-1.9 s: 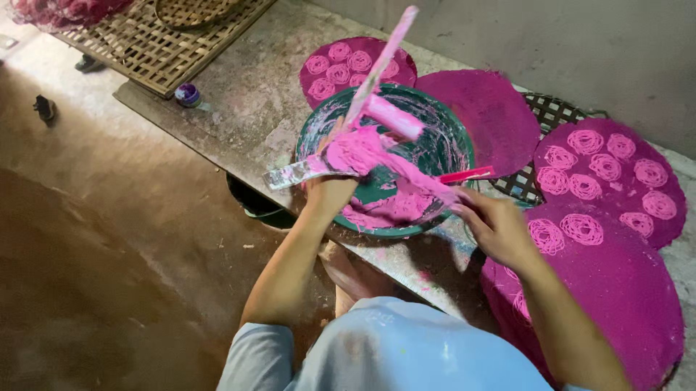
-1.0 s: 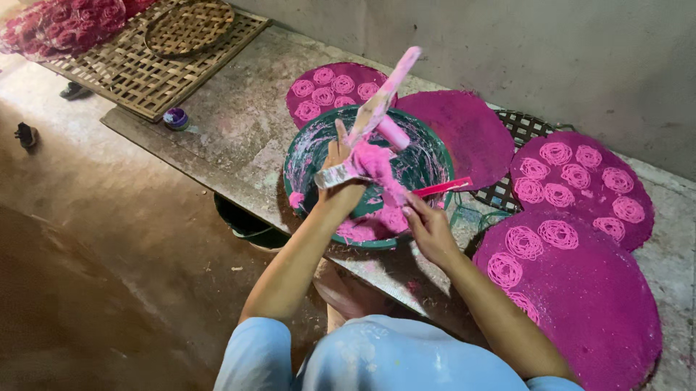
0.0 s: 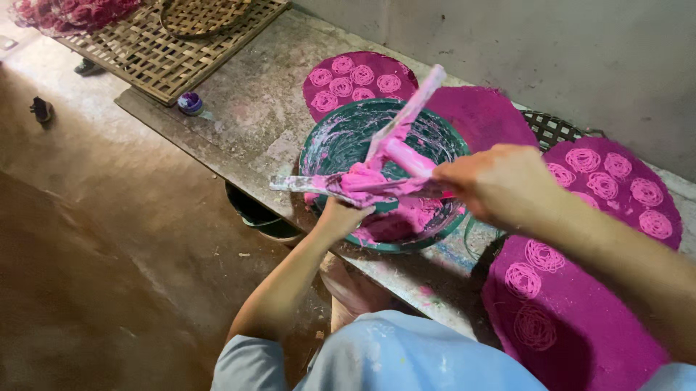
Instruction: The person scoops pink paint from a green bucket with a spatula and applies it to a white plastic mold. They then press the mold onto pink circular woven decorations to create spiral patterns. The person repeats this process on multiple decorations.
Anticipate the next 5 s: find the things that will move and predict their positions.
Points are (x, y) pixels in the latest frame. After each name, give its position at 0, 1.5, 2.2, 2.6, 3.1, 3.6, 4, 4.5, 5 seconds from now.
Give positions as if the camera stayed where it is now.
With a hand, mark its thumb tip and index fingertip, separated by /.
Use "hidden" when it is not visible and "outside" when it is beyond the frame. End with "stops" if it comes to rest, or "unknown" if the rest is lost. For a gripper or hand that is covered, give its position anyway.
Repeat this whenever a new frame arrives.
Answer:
white two-handled press mold smeared with pink paste: (372, 168) (320, 173) (300, 170) (214, 190) (178, 251) (261, 218) (467, 271) (557, 348) (639, 342)
flat spatula coated in pink paste: (400, 186) (383, 182) (353, 213) (326, 181) (357, 180) (379, 201) (391, 203) stops
large round pink-covered woven tray: (576, 315) (576, 315) (576, 315) (576, 315) (576, 315) (576, 315) (576, 315) (576, 315) (600, 316)
left hand: (376, 202)/(370, 181) (345, 175)/(337, 161) (320, 179)/(268, 142) (241, 201)/(228, 193) (216, 250)/(197, 243) (286, 246)/(272, 230) (428, 306)/(437, 295) (540, 378)/(556, 342) (521, 313)/(515, 263)
right hand: (448, 186)/(438, 180) (442, 204)/(422, 179) (381, 230)/(369, 215) (345, 179)/(334, 174) (382, 174)/(372, 170) (399, 207)/(401, 204) (557, 254)/(509, 197) outside/(633, 365) outside/(623, 366)

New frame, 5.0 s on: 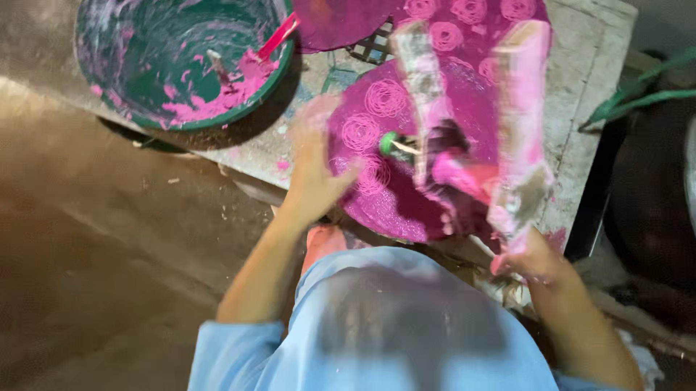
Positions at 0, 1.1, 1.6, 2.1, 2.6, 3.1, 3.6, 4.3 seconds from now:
white two-handled press mold smeared with pink paste: (478, 168) (439, 195) (424, 179) (423, 172) (435, 176) (438, 149) (438, 140) (463, 111)
left hand: (357, 169)/(334, 115) (340, 122)/(370, 95) (332, 113)/(350, 97) (335, 106)/(349, 95) (314, 108)/(350, 66) (364, 76)/(380, 74) (365, 68)/(376, 70) (382, 27)/(404, 22)
right hand: (491, 278)/(466, 196) (516, 226)/(494, 242) (482, 204)/(470, 236) (474, 198)/(469, 223) (515, 216)/(492, 224) (487, 178)/(478, 209) (484, 167)/(477, 198) (523, 148)/(501, 163)

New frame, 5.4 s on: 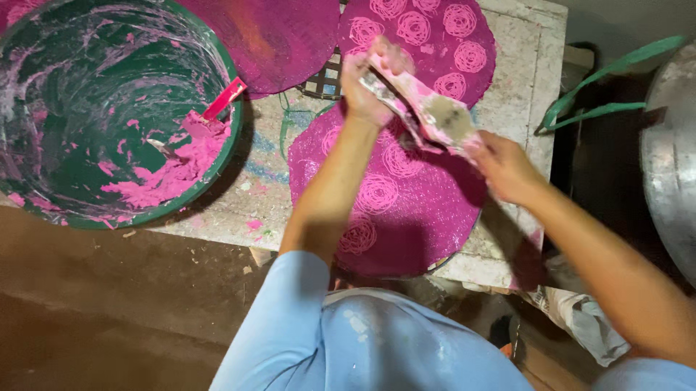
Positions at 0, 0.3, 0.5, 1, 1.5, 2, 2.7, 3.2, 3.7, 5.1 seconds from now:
white two-handled press mold smeared with pink paste: (431, 117) (435, 172) (439, 205) (441, 201) (436, 196) (451, 176) (440, 164) (446, 153) (425, 148) (69, 233)
left hand: (365, 42)/(375, 50) (353, 96)/(367, 101) (362, 139)/(377, 139) (366, 138)/(373, 148) (360, 135)/(369, 145) (375, 105)/(394, 121) (371, 97)/(386, 113) (379, 98)/(406, 107) (349, 123)/(360, 113) (98, 269)/(102, 235)
right hand: (469, 146)/(465, 144) (485, 201)/(466, 215) (489, 233)/(481, 251) (484, 233)/(478, 225) (474, 224)/(472, 210) (496, 206)/(488, 204) (479, 192)/(471, 185) (483, 182)/(483, 189) (469, 175)/(463, 169) (134, 137)/(133, 115)

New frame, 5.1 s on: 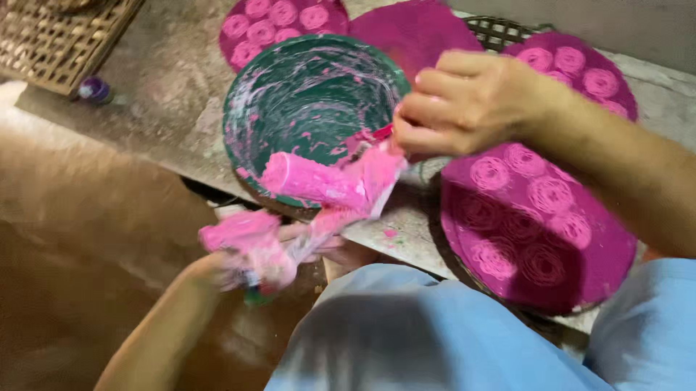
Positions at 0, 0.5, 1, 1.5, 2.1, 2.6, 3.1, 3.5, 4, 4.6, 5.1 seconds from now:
white two-handled press mold smeared with pink paste: (299, 212) (255, 155) (282, 170) (245, 145) (306, 136) (265, 120) (272, 99) (289, 118) (285, 147) (271, 137) (266, 119)
flat spatula coated in pink paste: hidden (349, 165) (369, 161) (339, 169) (314, 134) (283, 120) (325, 123) (351, 125) (314, 151) (284, 130) (322, 149)
left hand: (288, 249)/(291, 223) (286, 165)/(281, 158) (307, 176)/(304, 171) (272, 154)/(266, 147) (319, 148)/(315, 128) (281, 135)/(260, 112) (296, 121)/(276, 101) (301, 120)/(253, 83) (315, 176)/(288, 131) (301, 152)/(270, 129) (290, 133)/(229, 97)
right hand: (395, 142)/(406, 126) (366, 166)/(372, 165) (392, 161)/(396, 160) (366, 162)/(361, 160) (346, 141)/(343, 131) (343, 141)/(314, 116) (356, 141)/(346, 129) (380, 123)/(377, 119) (390, 145)/(368, 138) (348, 154)/(324, 128) (362, 172)/(348, 149)

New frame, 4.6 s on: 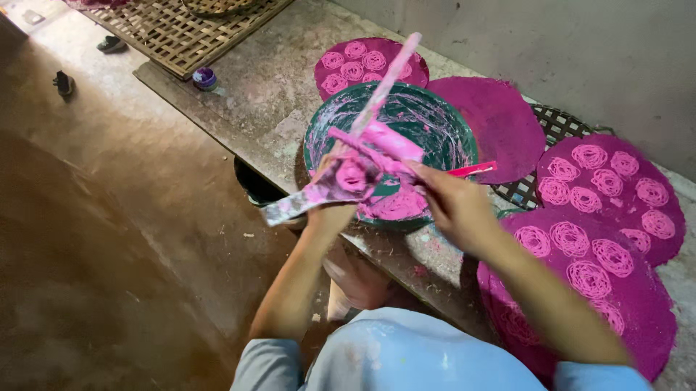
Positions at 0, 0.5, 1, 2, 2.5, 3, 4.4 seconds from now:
white two-handled press mold smeared with pink paste: (350, 161) (353, 144) (357, 137) (377, 135) (389, 150) (368, 174) outside
flat spatula coated in pink paste: (378, 156) (390, 183) (451, 134) (437, 169) (418, 161) (459, 105) (442, 210)
left hand: (371, 181)/(351, 154) (369, 162)/(331, 119) (359, 180)/(363, 156) (384, 181)/(390, 186) (389, 198)/(393, 192) (362, 216)/(356, 180) outside/(608, 387)
right hand: (421, 193)/(408, 165) (418, 214)/(411, 190) (475, 171)/(467, 151) (439, 170)/(433, 161) (434, 176)/(427, 163) (491, 135)/(486, 118) outside

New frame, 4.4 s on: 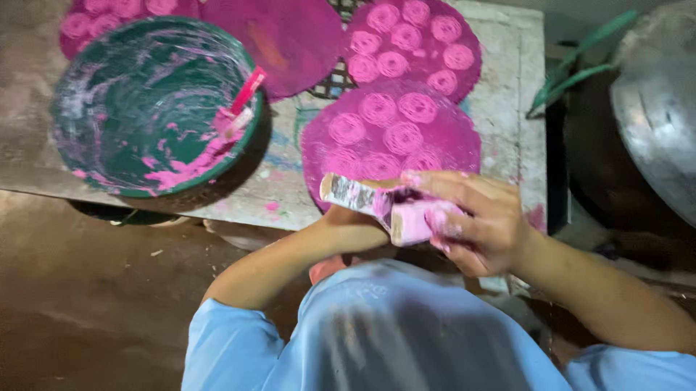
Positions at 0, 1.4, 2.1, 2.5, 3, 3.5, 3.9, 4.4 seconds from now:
white two-handled press mold smeared with pink paste: (397, 209) (453, 186) (408, 195) (410, 186) (401, 182) (463, 199) (459, 209) (460, 202)
left hand: (406, 235)/(415, 205) (341, 130)/(338, 104) (315, 150)/(324, 135) (319, 140)/(330, 129) (313, 131)/(326, 126) (374, 133)/(391, 120) (387, 143)/(398, 139) (389, 141)/(396, 140)
right hand: (428, 234)/(423, 213) (503, 235)/(455, 217) (449, 204)/(439, 240) (456, 200)/(457, 225) (439, 199)/(431, 195) (527, 212)/(506, 235) (507, 231)/(501, 256) (507, 220)/(500, 243)

